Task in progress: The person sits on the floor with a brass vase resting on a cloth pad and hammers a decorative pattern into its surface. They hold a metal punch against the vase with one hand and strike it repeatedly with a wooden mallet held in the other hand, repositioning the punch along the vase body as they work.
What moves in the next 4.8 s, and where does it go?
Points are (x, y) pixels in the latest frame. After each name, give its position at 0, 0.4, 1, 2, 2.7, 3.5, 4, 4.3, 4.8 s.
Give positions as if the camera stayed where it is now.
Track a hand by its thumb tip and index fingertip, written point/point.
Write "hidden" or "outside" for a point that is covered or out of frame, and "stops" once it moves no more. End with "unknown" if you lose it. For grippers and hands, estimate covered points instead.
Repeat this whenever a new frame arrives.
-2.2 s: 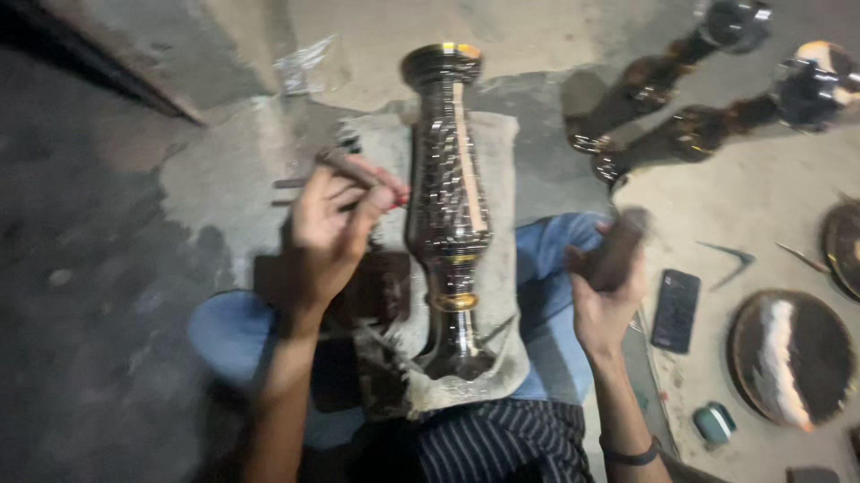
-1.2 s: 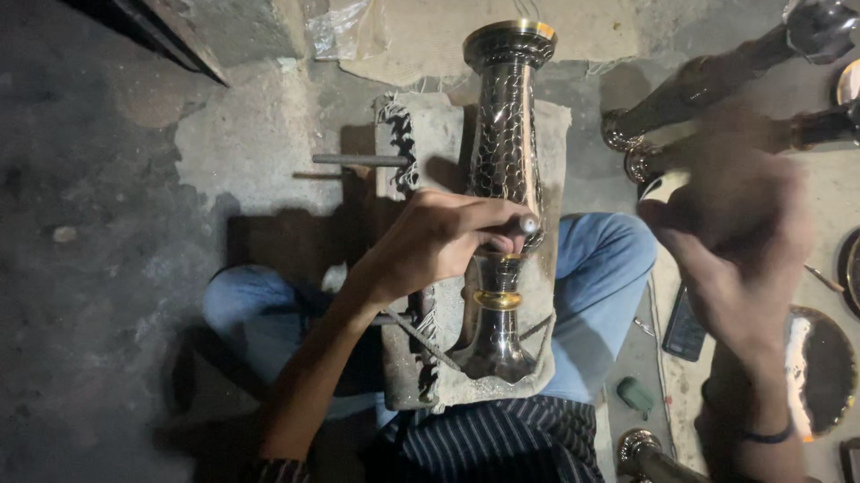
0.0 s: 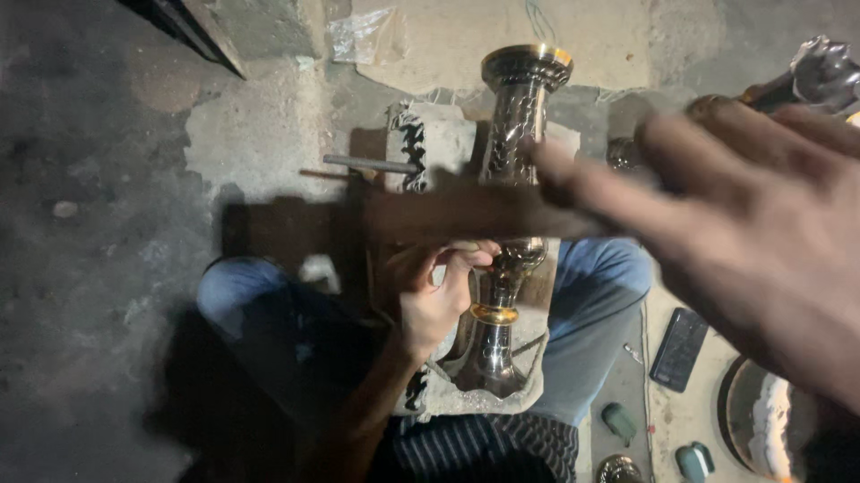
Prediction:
metal punch with red band: (489, 250) (521, 248) hidden (506, 269) (395, 245) (386, 244) (383, 251) (375, 257) (405, 290)
wooden mallet stick: (517, 215) (631, 212) (647, 282) (609, 288) hidden hidden hidden hidden hidden
left hand: (474, 253)/(472, 232) (510, 254)/(521, 239) (521, 273)/(547, 255) (512, 271)/(531, 266) (416, 254)/(409, 237) (414, 256)/(401, 238) (409, 261)/(396, 242) (403, 267)/(386, 251) (429, 302)/(413, 287)
right hand: (694, 203)/(547, 167) (629, 262)/(673, 176) (699, 283)/(724, 250) (600, 319)/(626, 277) (735, 316)/(752, 311) (702, 315)/(746, 325) (722, 314)/(753, 325) (732, 302)/(759, 299) (544, 393)/(557, 367)

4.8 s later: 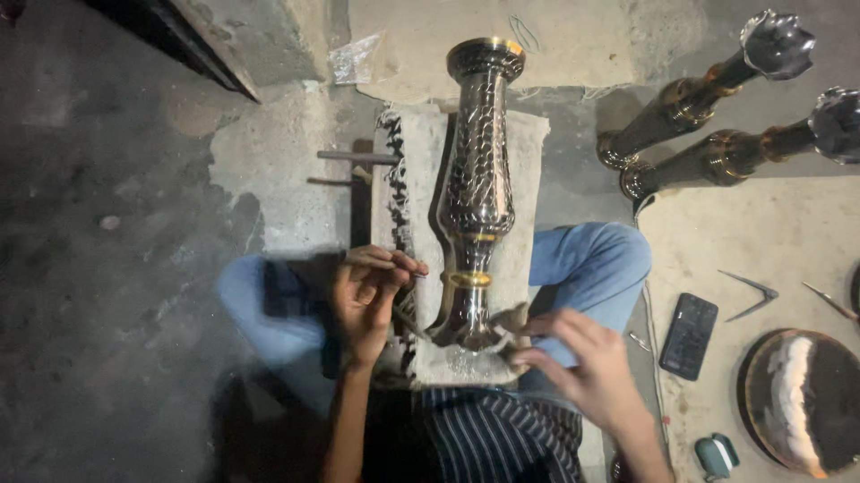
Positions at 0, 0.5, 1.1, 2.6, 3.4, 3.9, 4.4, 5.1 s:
engraved dark brass vase: (477, 192) (477, 192) (477, 192) (477, 192) (479, 190) (480, 185) (491, 168) (491, 168)
metal punch with red band: (382, 264) (380, 332) (356, 307) (354, 298) (390, 334) (405, 327) (376, 318) (476, 267)
left hand: (404, 275)/(389, 262) (394, 343)/(392, 343) (376, 314)/(363, 302) (376, 303)/(363, 289) (442, 347)/(417, 324) (436, 332)/(428, 328) (437, 346)/(401, 332) (486, 288)/(485, 261)
right hand: (521, 359)/(532, 335) (634, 313)/(626, 289) (722, 294)/(751, 304) (752, 289)/(777, 294) (493, 370)/(488, 335) (504, 346)/(509, 338) (532, 320)/(526, 304) (502, 317)/(509, 294)

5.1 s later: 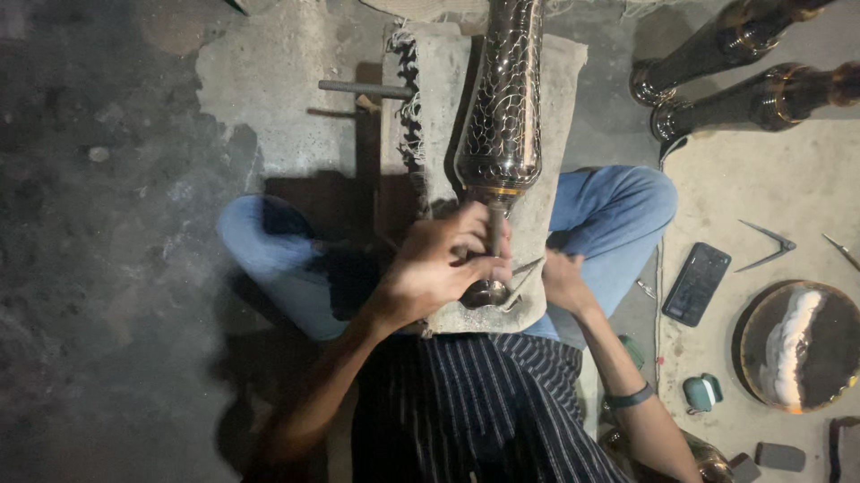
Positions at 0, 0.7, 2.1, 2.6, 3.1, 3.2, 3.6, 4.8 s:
metal punch with red band: (496, 239) (526, 228) (532, 208) (529, 191) (518, 203) (517, 202) (525, 214) (522, 200)
wooden mallet stick: hidden (680, 165) (609, 134) (664, 156) (647, 101) (639, 124) (640, 123) (571, 103)
left hand: (506, 262)/(505, 232) (517, 245)/(532, 207) (533, 232)/(531, 186) (534, 220)/(541, 197) (499, 222)/(518, 197) (496, 223)/(519, 196) (497, 225)/(527, 210) (515, 228)/(518, 204)
right hand: (512, 274)/(521, 250) (622, 196)/(647, 173) (614, 171)/(604, 85) (629, 213)/(660, 157) (615, 151)/(667, 65) (605, 175)/(624, 135) (618, 208)/(605, 161) (601, 162)/(577, 78)

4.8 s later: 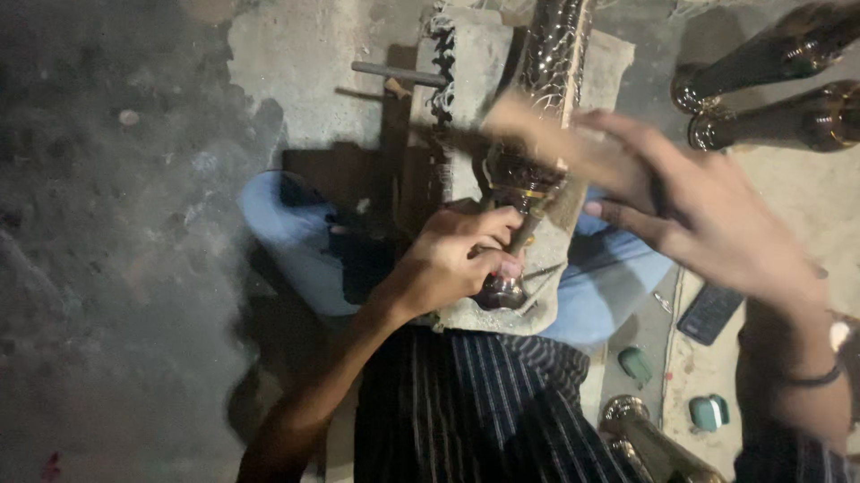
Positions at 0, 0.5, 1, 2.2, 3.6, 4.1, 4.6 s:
engraved dark brass vase: (540, 114) (540, 114) (540, 114) (540, 114) (540, 114) (536, 147) (528, 158)
metal punch with red band: (521, 236) (521, 243) (514, 238) (487, 227) (437, 229) hidden hidden
wooden mallet stick: (578, 154) (610, 182) (568, 204) (633, 90) (589, 285) (505, 309) (530, 356)
left hand: (512, 263)/(517, 239) (508, 254)/(527, 229) (509, 259)/(522, 232) (494, 256)/(491, 241) (452, 244)/(441, 233) (447, 301)/(472, 275) (501, 340)/(515, 311)
right hand: (601, 213)/(585, 134) (632, 219)/(639, 163) (601, 253)/(591, 172) (629, 206)/(585, 144) (551, 312)/(582, 284) (538, 340)/(548, 304) (534, 343)/(551, 322)

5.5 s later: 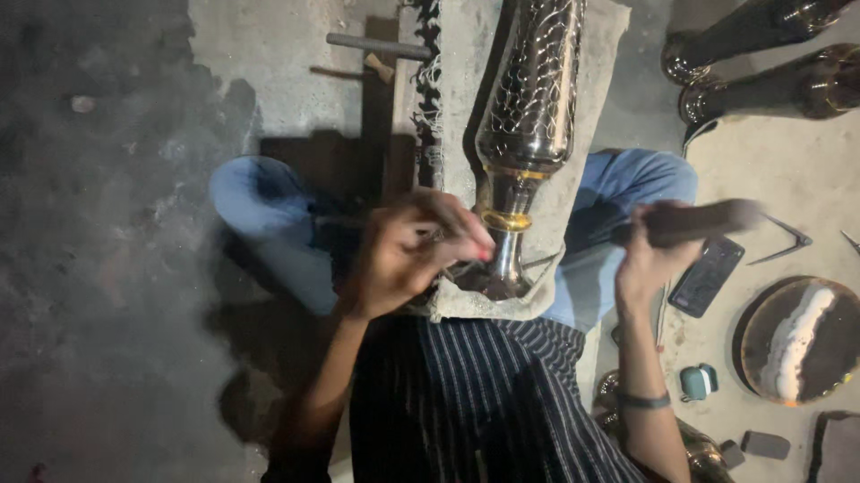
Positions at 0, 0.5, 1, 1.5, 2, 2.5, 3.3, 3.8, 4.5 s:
metal punch with red band: (457, 231) (461, 209) (445, 196) (438, 204) (503, 225) (502, 232) (489, 220) (512, 238) (523, 227)
wooden mallet stick: (688, 223) (632, 266) (570, 296) (581, 329) (687, 161) (561, 190) (670, 86) (579, 216) (578, 182)
left hand: (470, 242)/(463, 237) (476, 229)/(474, 222) (464, 214)/(460, 201) (456, 217)/(453, 212) (498, 242)/(513, 225) (497, 238)/(502, 238) (493, 241)/(492, 234) (511, 247)/(519, 235) (514, 244)/(515, 237)
right hand: (638, 204)/(666, 199) (559, 289)/(576, 282) (537, 321)/(581, 308) (540, 320)/(567, 300) (645, 228)/(629, 212) (597, 203)/(607, 157) (626, 190)/(641, 138) (629, 251)/(616, 185) (608, 231)/(609, 156)

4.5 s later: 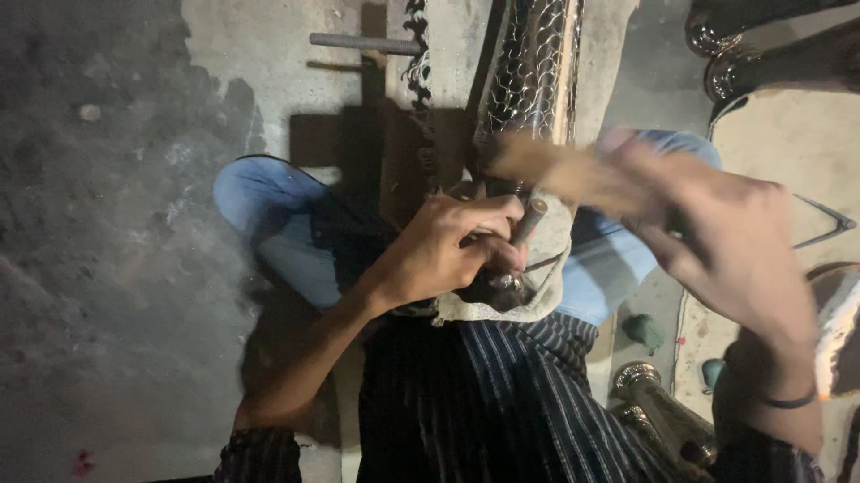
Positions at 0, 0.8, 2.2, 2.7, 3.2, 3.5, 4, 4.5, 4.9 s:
engraved dark brass vase: (527, 110) (527, 110) (527, 110) (527, 110) (527, 110) (527, 110) (529, 121) (530, 132) (519, 119)
metal punch with red band: (524, 231) (502, 223) (521, 224) (523, 222) (539, 228) (534, 236) (586, 226) (598, 220) (593, 214)
wooden mallet stick: (585, 178) (601, 118) (693, 69) (638, 106) (664, 100) (589, 199) (694, 193) (734, 170) (699, 185)
left hand: (514, 249)/(515, 242) (504, 236)/(502, 238) (523, 243)/(522, 211) (522, 237)/(520, 213) (529, 252)/(540, 220) (529, 245)/(542, 219) (580, 240)/(597, 204) (584, 233)/(616, 187) (567, 224)/(589, 205)
right hand: (618, 231)/(618, 151) (604, 167)/(602, 74) (641, 158)/(702, 75) (614, 193)/(618, 115) (623, 193)/(655, 150) (604, 249)/(612, 169) (630, 225)/(666, 199) (651, 213)/(692, 169) (624, 226)/(670, 175)

